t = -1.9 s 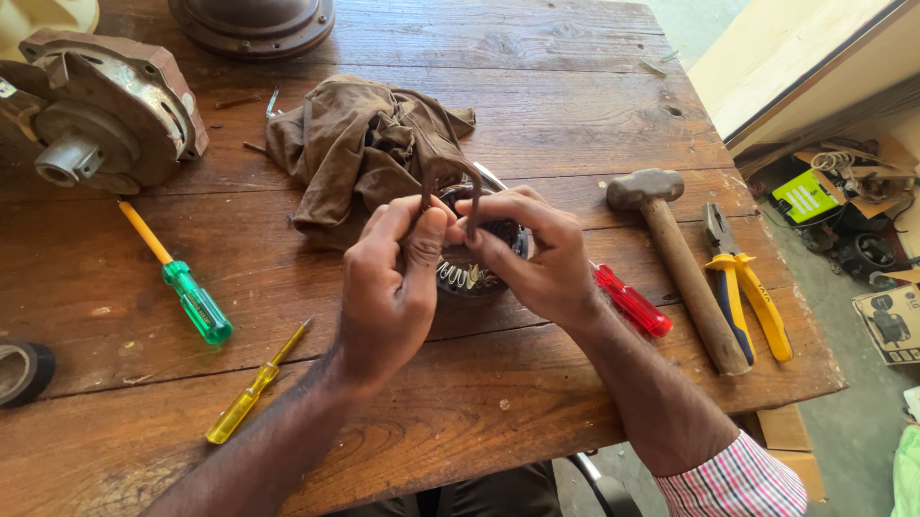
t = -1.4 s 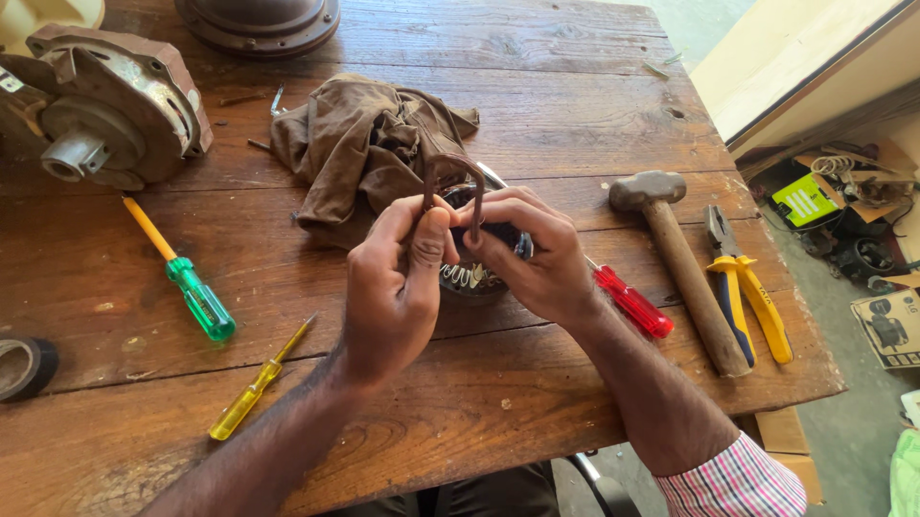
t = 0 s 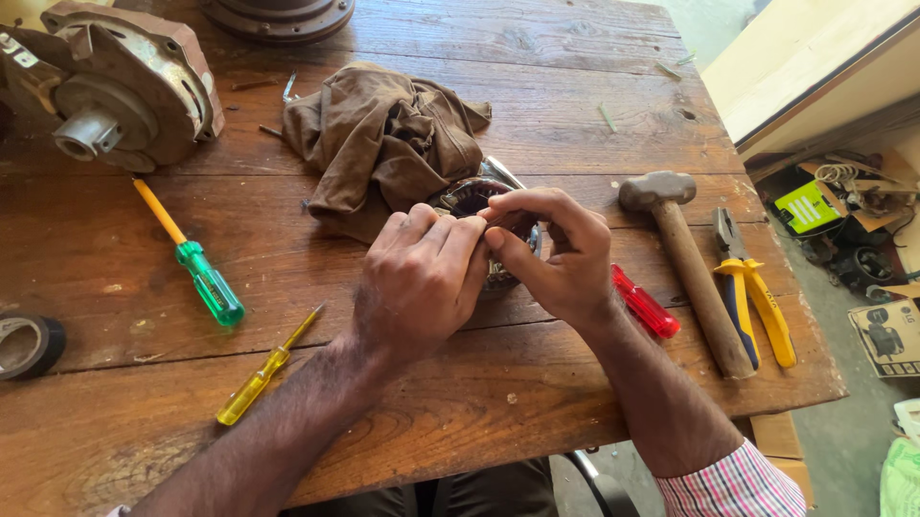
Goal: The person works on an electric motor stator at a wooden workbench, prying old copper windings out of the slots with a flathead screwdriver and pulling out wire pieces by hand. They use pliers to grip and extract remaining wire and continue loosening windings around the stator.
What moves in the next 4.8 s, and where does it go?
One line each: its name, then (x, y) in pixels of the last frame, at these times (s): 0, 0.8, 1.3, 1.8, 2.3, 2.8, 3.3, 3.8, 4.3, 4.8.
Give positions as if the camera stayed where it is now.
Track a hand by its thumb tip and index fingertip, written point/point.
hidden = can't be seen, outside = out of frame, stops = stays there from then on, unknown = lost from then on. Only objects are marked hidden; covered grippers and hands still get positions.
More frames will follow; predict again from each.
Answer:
long red-handled flathead screwdriver: (595, 257) (595, 257) (595, 257) (595, 257) (595, 257) (595, 257) (591, 258) (661, 315) (615, 422) (606, 418)
left hand: (484, 245)/(480, 223) (500, 278)/(489, 266) (487, 283)/(479, 271) (510, 285)/(491, 260) (543, 331)/(525, 275) (497, 308)/(491, 248) (500, 303)/(490, 258) (495, 307)/(492, 255) (503, 310)/(491, 261) (516, 317)/(489, 260)
right hand: (493, 236)/(501, 200) (892, 330)/(901, 330) (770, 473)/(788, 471) unknown

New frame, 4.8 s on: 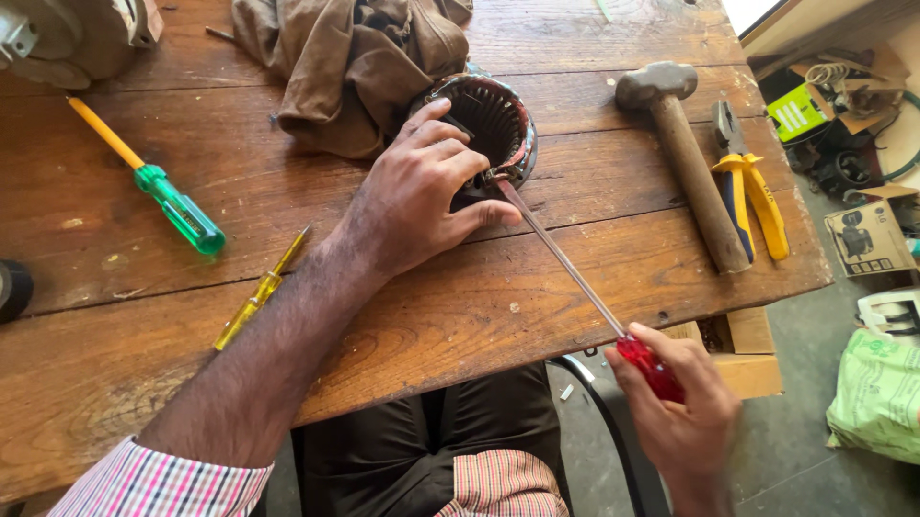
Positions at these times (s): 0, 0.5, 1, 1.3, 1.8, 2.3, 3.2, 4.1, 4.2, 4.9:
round motor stator: (476, 136) (479, 138) (479, 118) (479, 111) (473, 109) (473, 128) (476, 150) stops
long red-handled flathead screwdriver: (607, 314) (592, 319) (594, 301) (578, 294) (560, 294) (588, 297) (614, 329) (633, 189) (604, 145) (627, 295)
U-shaped copper wire bundle: (497, 177) (499, 170) (495, 133) (498, 119) (493, 109) (507, 137) (502, 191) hidden hidden (507, 180)
left hand: (516, 221)/(483, 165) (520, 216)/(479, 171) (524, 173)/(476, 146) (531, 160)/(481, 142) (522, 143)/(473, 141) (528, 194)/(482, 151) (511, 222)/(479, 185) (519, 220)/(487, 132) (520, 220)/(487, 133) (505, 239)/(503, 119)
right hand: (614, 358)/(638, 325) (594, 350)/(623, 335) (590, 335)/(623, 316) (571, 335)/(605, 317) (546, 327)/(582, 314) (582, 337)/(610, 314) (631, 390)/(641, 335) (809, 194)/(791, 166) (778, 97)/(774, 59) (673, 366)/(664, 318)

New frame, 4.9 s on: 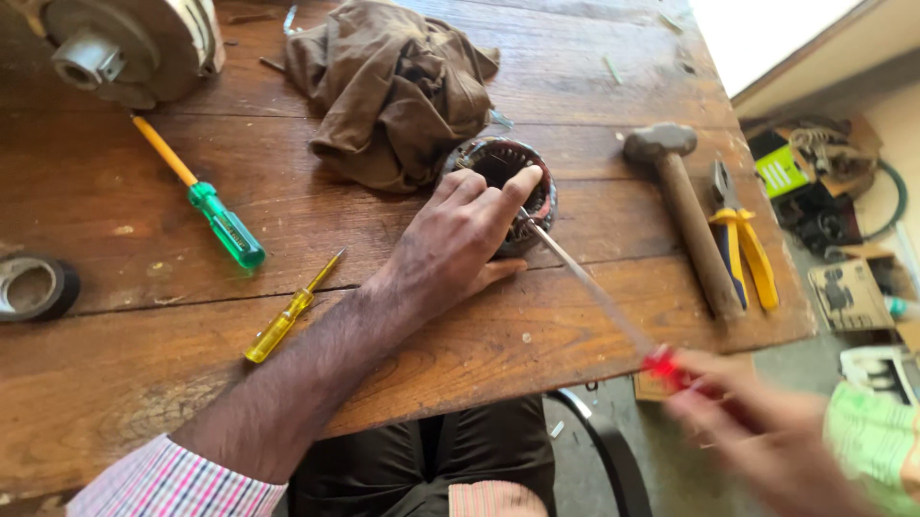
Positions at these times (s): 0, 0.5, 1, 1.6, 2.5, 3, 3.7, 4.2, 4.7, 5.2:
long red-handled flathead screwdriver: (632, 335) (532, 365) (532, 291) (628, 242) (613, 219) (618, 177) stops
crumpled brown cloth: (388, 92) (388, 92) (388, 92) (388, 92) (388, 92) (364, 60) (364, 99) stops
U-shaped copper wire bundle: (526, 220) (525, 219) (530, 221) (587, 186) (501, 132) (473, 115) (591, 105) hidden hidden hidden
left hand: (523, 274)/(532, 167) (523, 270)/(522, 158) (541, 264)/(500, 116) (538, 257)/(491, 127) (492, 159)/(466, 117) (360, 106)/(351, 81) (483, 154)/(478, 139) (517, 236)/(506, 225) (522, 189)/(508, 189) (523, 229)/(499, 208)
right hand: (675, 405)/(667, 359) (529, 411)/(530, 437) (548, 362)/(516, 350) (683, 303)/(658, 309) (630, 265)/(648, 224) (532, 128)/(532, 119) (597, 97)/(583, 106) outside/(913, 343) (782, 384)/(782, 373) (727, 265)/(739, 262)

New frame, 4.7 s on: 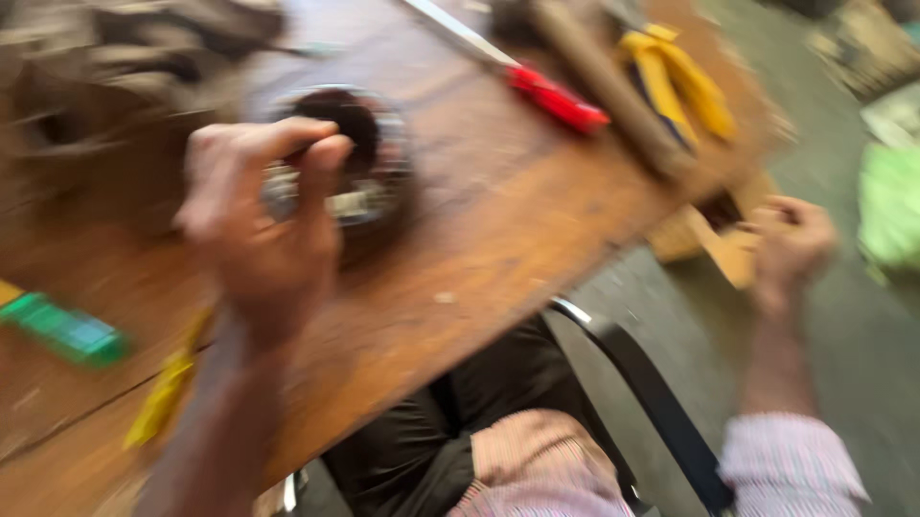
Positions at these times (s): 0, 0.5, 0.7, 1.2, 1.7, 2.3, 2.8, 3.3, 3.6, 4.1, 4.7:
long red-handled flathead screwdriver: (497, 57) (497, 57) (497, 57) (497, 57) (511, 56) (596, 246) (595, 244) (596, 256) (596, 255) (608, 248) (629, 237)
left hand: (330, 141)/(315, 148) (379, 179)/(345, 167) (351, 153)/(341, 152) (400, 189)/(349, 132) (417, 205)/(323, 88) (415, 203)/(312, 85) stops
right hand: (778, 199)/(774, 187) (634, 112)/(647, 102) (493, 123)/(496, 106) (505, 120)/(510, 102) (537, 91)/(548, 71) (647, 281)/(634, 251) (643, 287)/(644, 228) (642, 299)/(645, 241) (643, 300)/(645, 242) (662, 296)/(661, 237) (678, 280)/(675, 211)

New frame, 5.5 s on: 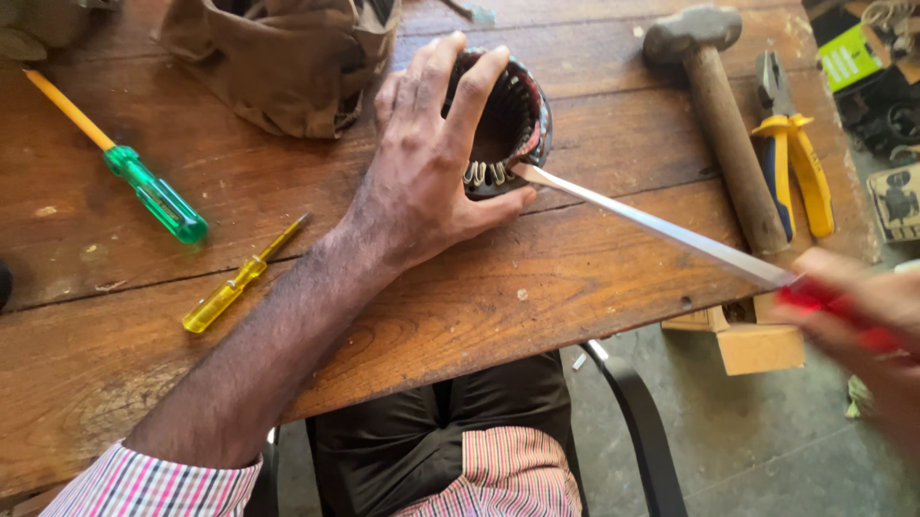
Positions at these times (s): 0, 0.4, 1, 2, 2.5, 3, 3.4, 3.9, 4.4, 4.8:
long red-handled flathead screwdriver: (756, 267) (662, 304) (670, 309) (561, 227) (592, 157) (575, 99) (698, 292) (675, 321) (738, 285) (790, 264)
curved copper wire bundle: hidden hidden (521, 156) (527, 140) (536, 126) (562, 80) stops
left hand: (528, 198)/(497, 51) (513, 204)/(501, 54) (513, 194)/(503, 62) (512, 199)/(487, 38) (509, 202)/(495, 54) (508, 210)/(496, 56) (529, 202)/(496, 55) (539, 202)/(490, 56) stops
right hand: (777, 320)/(792, 287) (674, 341)/(707, 307) (689, 367)/(716, 332) (603, 263)/(541, 258) (654, 187)/(585, 188) (668, 164)/(578, 138) (731, 354)/(719, 304) (704, 378)/(699, 332) (772, 334)/(762, 284) (822, 309)/(805, 278)

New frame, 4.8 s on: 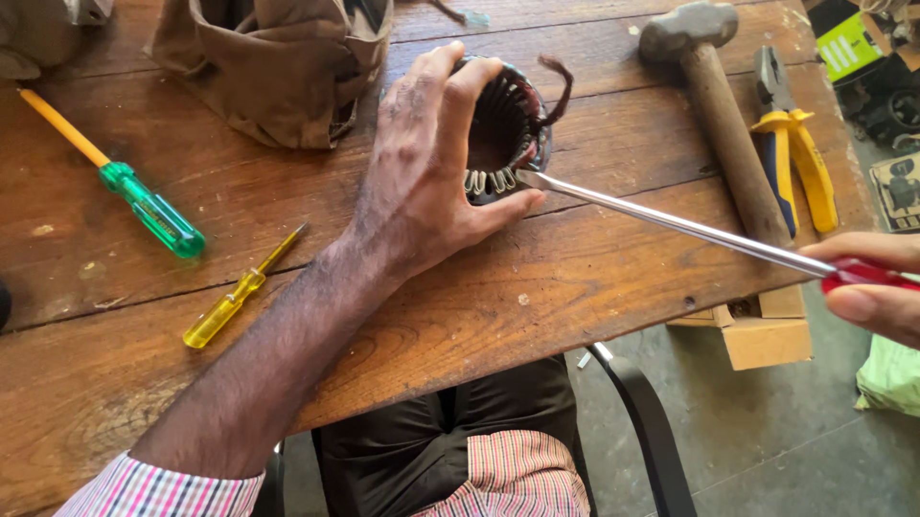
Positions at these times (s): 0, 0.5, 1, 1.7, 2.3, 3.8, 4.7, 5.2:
long red-handled flathead screwdriver: (793, 260) (792, 296) (798, 306) (808, 322) (685, 322) (610, 140) stops
yellow-handled pliers: (782, 124) (782, 124) (782, 124) (782, 124) (782, 124) (823, 105) (646, 188) (602, 173)
left hand: (538, 203)/(491, 62) (536, 199)/(482, 59) (537, 202)/(488, 73) (538, 205)/(486, 84) (526, 189)/(477, 76) (532, 190)/(481, 84) (531, 197)/(483, 76) (532, 194)/(486, 75)
right hand: (828, 305)/(809, 273) (833, 339)/(808, 310) unknown

